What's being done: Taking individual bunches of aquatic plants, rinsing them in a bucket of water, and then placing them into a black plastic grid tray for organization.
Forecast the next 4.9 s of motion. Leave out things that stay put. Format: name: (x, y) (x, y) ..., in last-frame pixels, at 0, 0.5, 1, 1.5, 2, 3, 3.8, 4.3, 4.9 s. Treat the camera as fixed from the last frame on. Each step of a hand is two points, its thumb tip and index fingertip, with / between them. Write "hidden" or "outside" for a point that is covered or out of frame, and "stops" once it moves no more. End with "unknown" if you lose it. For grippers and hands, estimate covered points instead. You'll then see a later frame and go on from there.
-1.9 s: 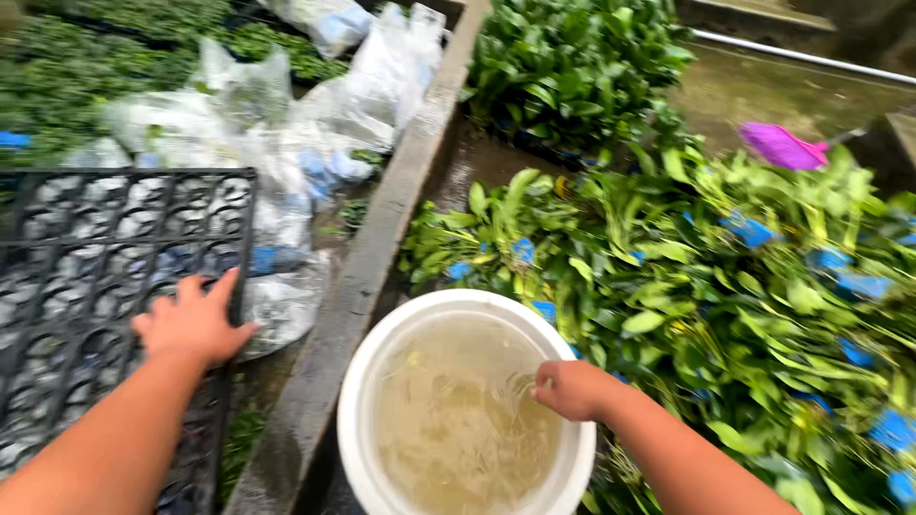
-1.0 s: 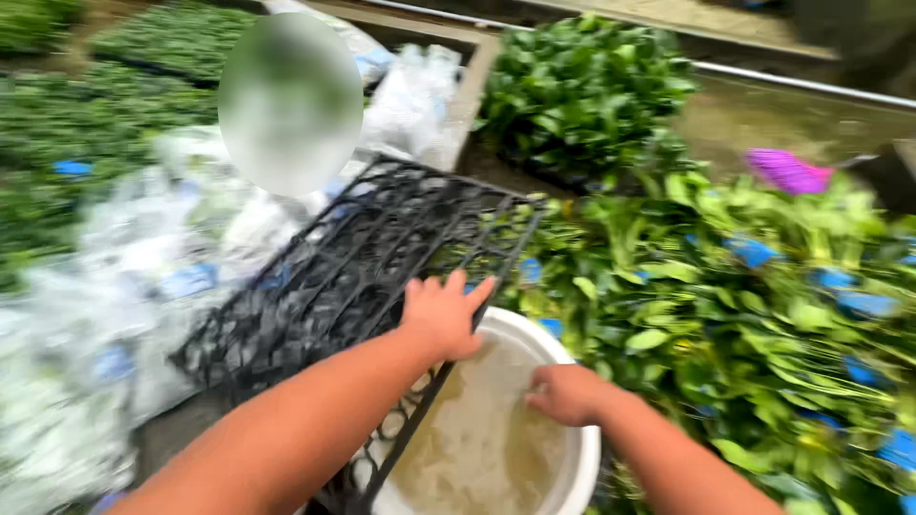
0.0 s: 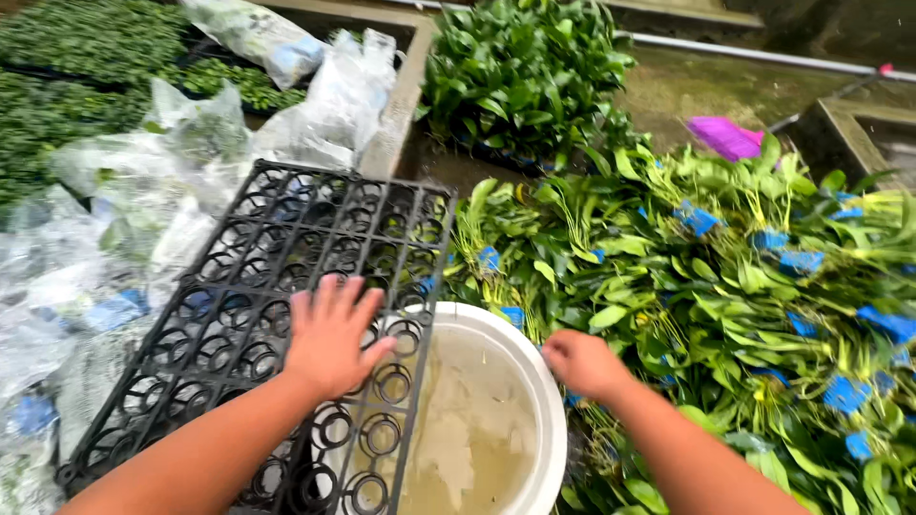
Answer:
black plastic grid tray: (279, 343) (292, 307) stops
leafy plant bunch in blue pot: hidden (596, 386) (605, 365) (504, 318) (461, 265) (477, 211) (463, 216) (465, 221) (484, 227)
left hand: (394, 338)/(379, 290) (532, 411)/(525, 405) (535, 374)/(543, 338) (507, 379)/(480, 338) (460, 297)/(462, 312) (471, 245)/(475, 248) (472, 245)/(471, 249) (471, 249)/(469, 260) (475, 273)/(468, 275)
right hand: (542, 348)/(545, 357) (587, 405)/(598, 383) (604, 375)/(614, 348) (505, 357)/(480, 341) (490, 315)/(489, 313) (489, 264)/(493, 260) (476, 262)/(474, 262) (485, 258)/(483, 263) (505, 314)/(490, 304)

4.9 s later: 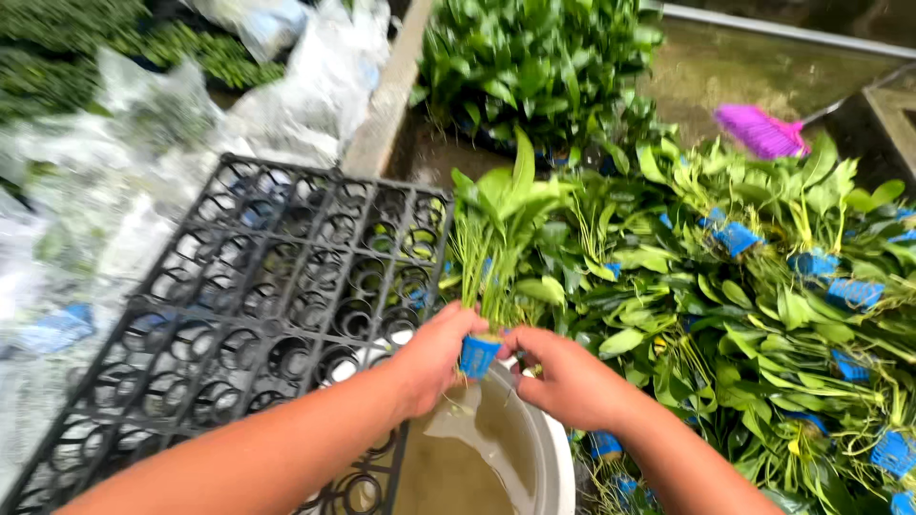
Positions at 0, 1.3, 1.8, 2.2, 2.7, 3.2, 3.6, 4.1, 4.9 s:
leafy plant bunch in blue pot: (494, 265) (549, 363) (530, 332) (539, 308) (531, 307) (529, 317) (500, 285) (610, 360) (611, 356)
left hand: (482, 323)/(473, 324) (514, 488)/(492, 413) (488, 466)/(497, 425) (512, 501)/(503, 438) (508, 487)/(493, 433) (508, 477)/(508, 434) (485, 442)/(489, 398) outside/(541, 447) outside/(515, 439)
right hand: (517, 375)/(499, 362) (529, 487)/(528, 483) (519, 484)/(504, 458) (539, 506)/(538, 502) (543, 502)/outside (574, 493)/(584, 502) (630, 501)/outside (563, 500)/(545, 463) (557, 493)/(553, 471)

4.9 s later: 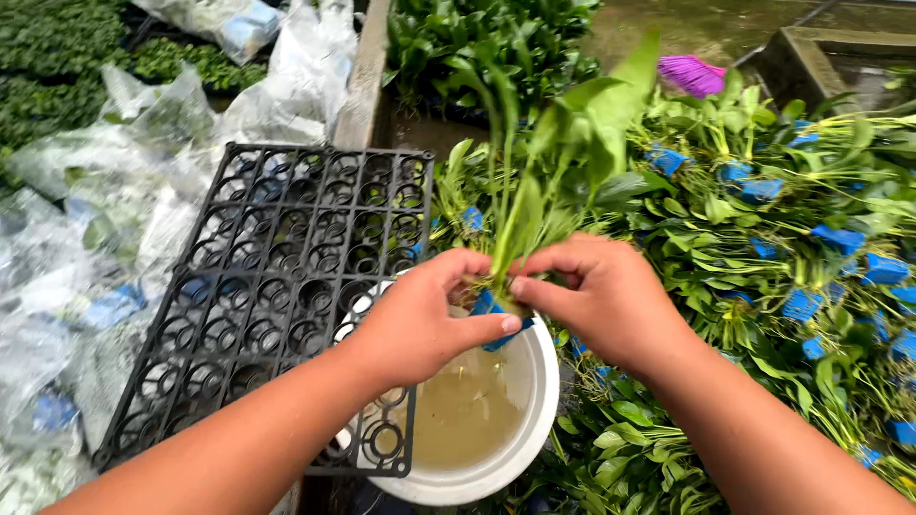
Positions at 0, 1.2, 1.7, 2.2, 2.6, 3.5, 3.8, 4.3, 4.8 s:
leafy plant bunch in blue pot: (537, 193) (504, 175) (504, 192) (437, 158) (465, 260) (451, 343) (458, 346) (453, 339) (475, 321)
left hand: (506, 323)/(489, 269) (511, 313)/(471, 271) (505, 298)/(503, 266) (462, 272)/(434, 239) (491, 346)/(455, 321) (471, 417)/(459, 412) (474, 417)/(469, 425) (475, 389)/(469, 401) (492, 346)/(470, 347)
right hand: (515, 283)/(512, 274) (497, 285)/(496, 284) (521, 280)/(527, 282) (508, 321)/(509, 329) (480, 370)/(486, 374) (463, 365)/(469, 381) (472, 378)/(473, 388) (460, 358)/(469, 379) (463, 297)/(472, 299)

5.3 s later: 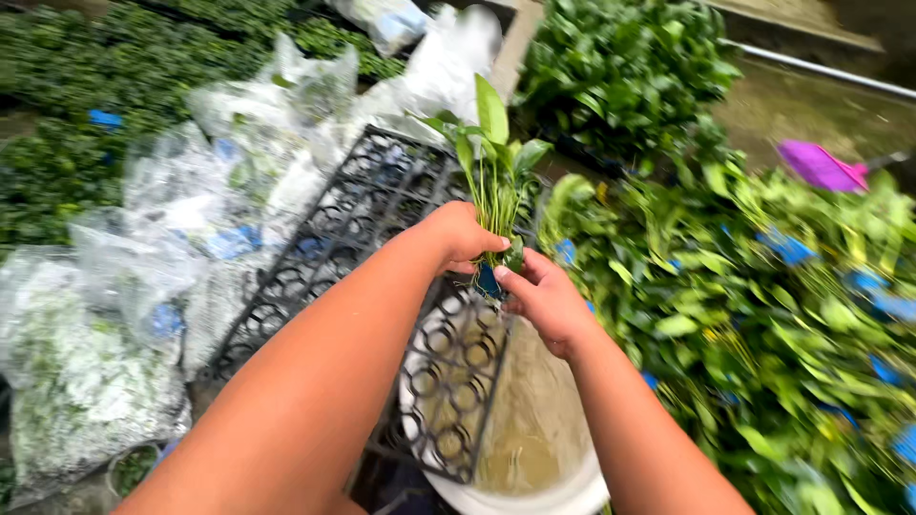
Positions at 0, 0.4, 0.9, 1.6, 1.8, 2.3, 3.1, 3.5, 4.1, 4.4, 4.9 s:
leafy plant bunch in blue pot: (491, 186) (394, 114) (357, 62) (356, 78) (355, 95) (358, 97) (387, 100) stops
left hand: (510, 244)/(477, 222) (401, 177)/(387, 180) (361, 118)/(347, 116) (364, 125)/(360, 125) (368, 140)/(357, 151) (377, 152)/(351, 139) (506, 239)/(491, 223) (581, 392)/(587, 387) (578, 447)/(579, 428) (560, 448)/(559, 435) (581, 411)/(577, 407)
right hand: (492, 271)/(495, 249) (395, 175)/(412, 168) (361, 125)/(372, 123) (370, 129)/(382, 122) (377, 144)/(386, 140) (383, 161)/(385, 139) (540, 234)/(537, 234) (555, 382)/(545, 379) (561, 388)/(538, 409) (537, 405)/(536, 414) (582, 329)/(576, 338)

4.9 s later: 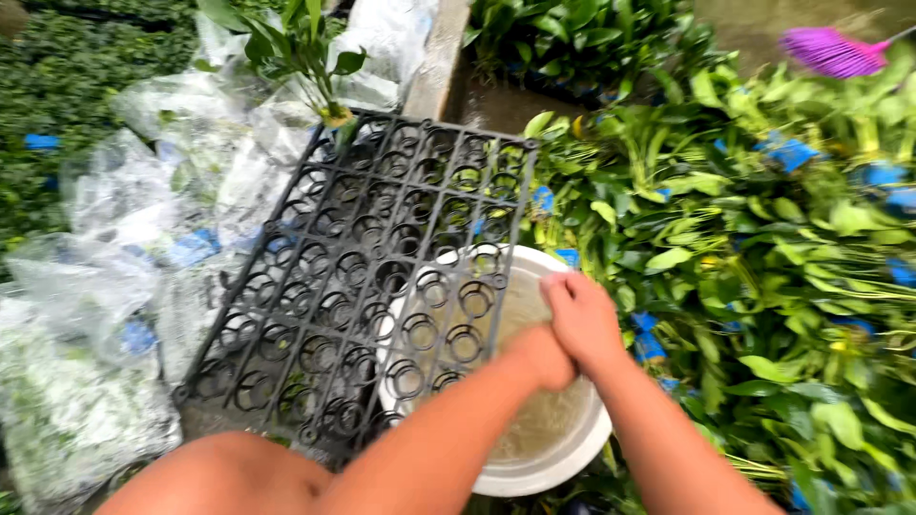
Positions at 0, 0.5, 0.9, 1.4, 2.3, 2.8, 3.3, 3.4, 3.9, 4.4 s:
leafy plant bunch in blue pot: hidden hidden hidden outside outside outside (656, 166) (598, 158) (514, 166) (616, 143)
left hand: (564, 362)/(561, 357) (558, 273)/(557, 230) (749, 267)/(744, 218) (897, 307)/outside outside outside (634, 241)/(598, 132) (578, 236)/(516, 105) (522, 215)/(526, 239) (612, 236)/(590, 208)
right hand: (542, 278)/(541, 288) (614, 285)/(611, 265) (760, 273)/(779, 243) outside outside outside (608, 298)/(618, 268) (550, 286)/(555, 255) (492, 279)/(519, 273) (591, 310)/(589, 271)

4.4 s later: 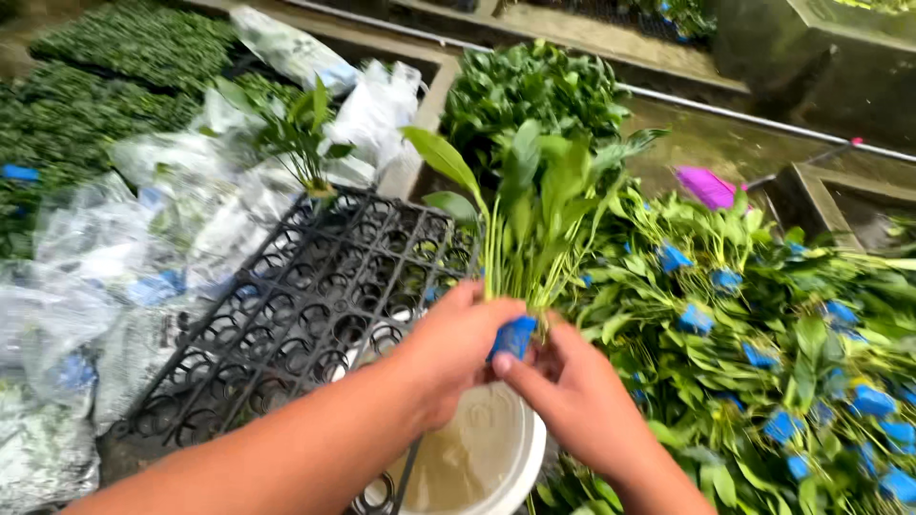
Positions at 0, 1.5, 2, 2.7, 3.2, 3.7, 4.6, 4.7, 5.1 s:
leafy plant bunch in blue pot: (522, 243) (485, 251) (486, 236) (515, 270) (484, 243) (537, 267) (461, 247) (463, 252) (479, 261)
left hand: (515, 306)/(507, 286) (481, 312)/(483, 304) (475, 297)/(479, 289) (490, 330)/(474, 303) (465, 293)/(472, 305) (480, 296)/(499, 297) (459, 320)/(481, 312) (456, 325)/(484, 303) (457, 313)/(469, 301)
right hand: (500, 360)/(503, 332) (496, 313)/(492, 317) (501, 315)/(525, 322) (487, 328)/(491, 344) (488, 321)/(485, 333) (494, 321)/(510, 309) (486, 326)/(486, 310) (485, 331)/(483, 311) (482, 341)/(482, 353)

